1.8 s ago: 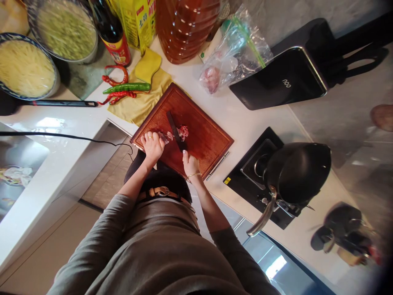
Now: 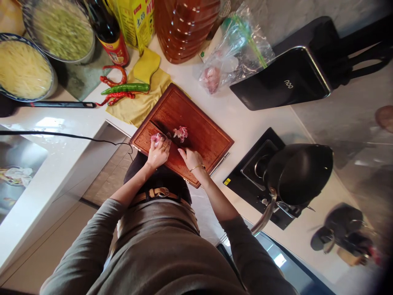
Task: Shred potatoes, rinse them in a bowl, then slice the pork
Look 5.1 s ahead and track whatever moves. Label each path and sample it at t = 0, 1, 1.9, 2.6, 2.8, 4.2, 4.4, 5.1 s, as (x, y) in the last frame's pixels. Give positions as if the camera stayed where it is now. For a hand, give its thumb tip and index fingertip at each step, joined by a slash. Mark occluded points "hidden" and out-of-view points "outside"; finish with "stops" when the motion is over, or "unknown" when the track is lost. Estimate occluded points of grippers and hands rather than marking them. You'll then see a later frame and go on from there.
black cleaver: (167, 135) (172, 135) (168, 148) (159, 136) (167, 144) (168, 136) (170, 133) (170, 142)
left hand: (168, 150)/(173, 141) (162, 144)/(157, 136) (159, 140)/(155, 137) (159, 140)/(155, 136) (159, 140)/(155, 136) (168, 144)/(169, 142) (168, 144)/(170, 140) (165, 146)/(162, 140)
right hand: (179, 150)/(185, 153) (183, 153)/(183, 158) (176, 162)/(178, 169) (169, 156)/(174, 162) (172, 158)/(175, 166) (178, 151)/(183, 156) (181, 147)/(182, 154) (179, 157)/(184, 161)

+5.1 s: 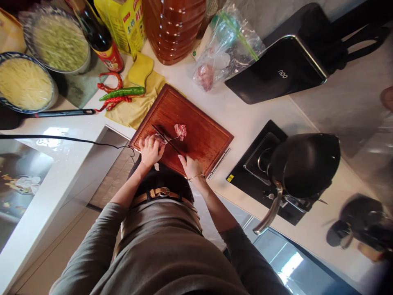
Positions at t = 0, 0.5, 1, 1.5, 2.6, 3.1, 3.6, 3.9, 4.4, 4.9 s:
black cleaver: (169, 142) (169, 137) (171, 136) (178, 140) (178, 136) (166, 146) (164, 144) (157, 137) (162, 131) (170, 136)
left hand: (164, 146)/(161, 141) (164, 146)/(158, 137) (164, 148)/(168, 141) (165, 147)/(169, 140) (159, 142)/(154, 138) stops
right hand: (179, 156)/(185, 160) (177, 149)/(180, 155) (180, 152)/(183, 158) (189, 155)/(189, 162) (185, 154)/(184, 161) (174, 161)/(178, 166) (172, 159)/(176, 167) (168, 156)/(173, 163) (173, 147)/(172, 156) (178, 152)/(180, 158)

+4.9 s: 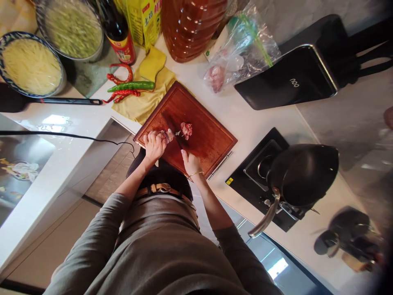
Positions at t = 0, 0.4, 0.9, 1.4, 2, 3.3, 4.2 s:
black cleaver: (175, 134) (171, 133) (186, 143) (171, 140) (180, 145) (186, 130) (164, 140)
left hand: (164, 140)/(161, 135) (170, 143)/(171, 140) (170, 143)/(172, 137) (168, 143)/(164, 134) (168, 142)/(165, 133) (167, 143)/(162, 134) (160, 138)/(157, 134)
right hand: (182, 150)/(183, 157) (177, 148)/(181, 155) (193, 160)/(190, 166) (178, 154)/(181, 160) (192, 158)/(190, 168) (192, 149)/(187, 159) (173, 157)/(177, 164)

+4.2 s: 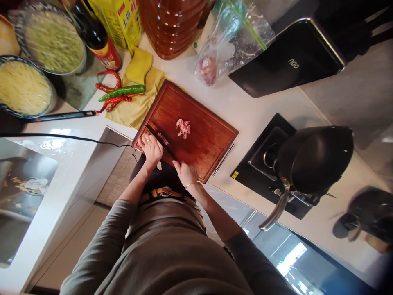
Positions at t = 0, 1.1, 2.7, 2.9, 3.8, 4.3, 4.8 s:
black cleaver: (162, 143) (165, 145) (182, 135) (184, 134) (192, 132) (188, 132) (182, 134)
left hand: (157, 142)/(155, 138) (159, 141)/(157, 138) (159, 140)/(158, 138) (159, 139)/(157, 135) (168, 130)/(172, 129) (159, 118)/(156, 115) (163, 123)/(160, 119)
right hand: (172, 160)/(178, 165) (172, 158)/(177, 164) (193, 148)/(188, 162) (197, 146)/(192, 161) (201, 148)/(197, 164) (198, 148)/(191, 162) (191, 153)/(184, 165)

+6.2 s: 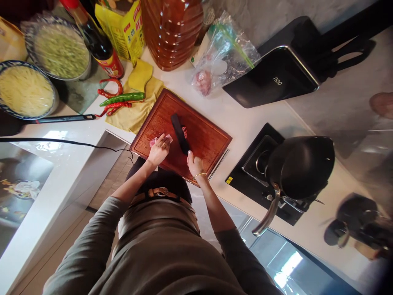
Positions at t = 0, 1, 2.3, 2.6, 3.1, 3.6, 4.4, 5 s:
black cleaver: (181, 135) (172, 136) (176, 137) (171, 128) (184, 137) (179, 142) (173, 146) (169, 139)
left hand: (167, 146)/(175, 142) (167, 146)/(172, 143) (166, 132)/(168, 134) (167, 133)/(168, 136) (169, 128)/(169, 130) (167, 141)/(170, 139) (164, 147)/(168, 146) (164, 148)/(169, 145)
right hand: (189, 150)/(186, 163) (182, 151)/(180, 161) (182, 152)/(184, 161) (179, 145)/(178, 152) (191, 156)/(184, 167) (186, 160)/(182, 169) (180, 161)/(180, 168) (175, 156)/(178, 162)

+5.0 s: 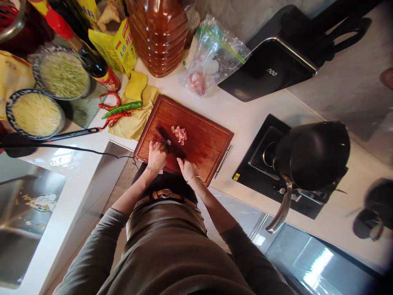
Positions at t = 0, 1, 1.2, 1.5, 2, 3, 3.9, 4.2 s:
black cleaver: (170, 143) (191, 139) (191, 138) (181, 143) (162, 152) (155, 146) (164, 148) (169, 142)
chunk of raw pork: hidden hidden hidden (163, 155) (153, 151) (150, 149) (154, 155) (155, 154)
left hand: (165, 152)/(170, 149) (166, 142)/(166, 142) (173, 136)/(173, 137) (155, 141)/(154, 139) (157, 151)/(154, 147) (157, 152)/(155, 148) (157, 149)/(156, 148) (157, 148)/(156, 148)
right hand: (178, 159)/(181, 165) (199, 158)/(191, 169) (199, 158)/(191, 170) (190, 160)/(188, 169) (176, 170)/(181, 174) (169, 164)/(175, 169) (170, 159)/(173, 164) (180, 154)/(180, 167)

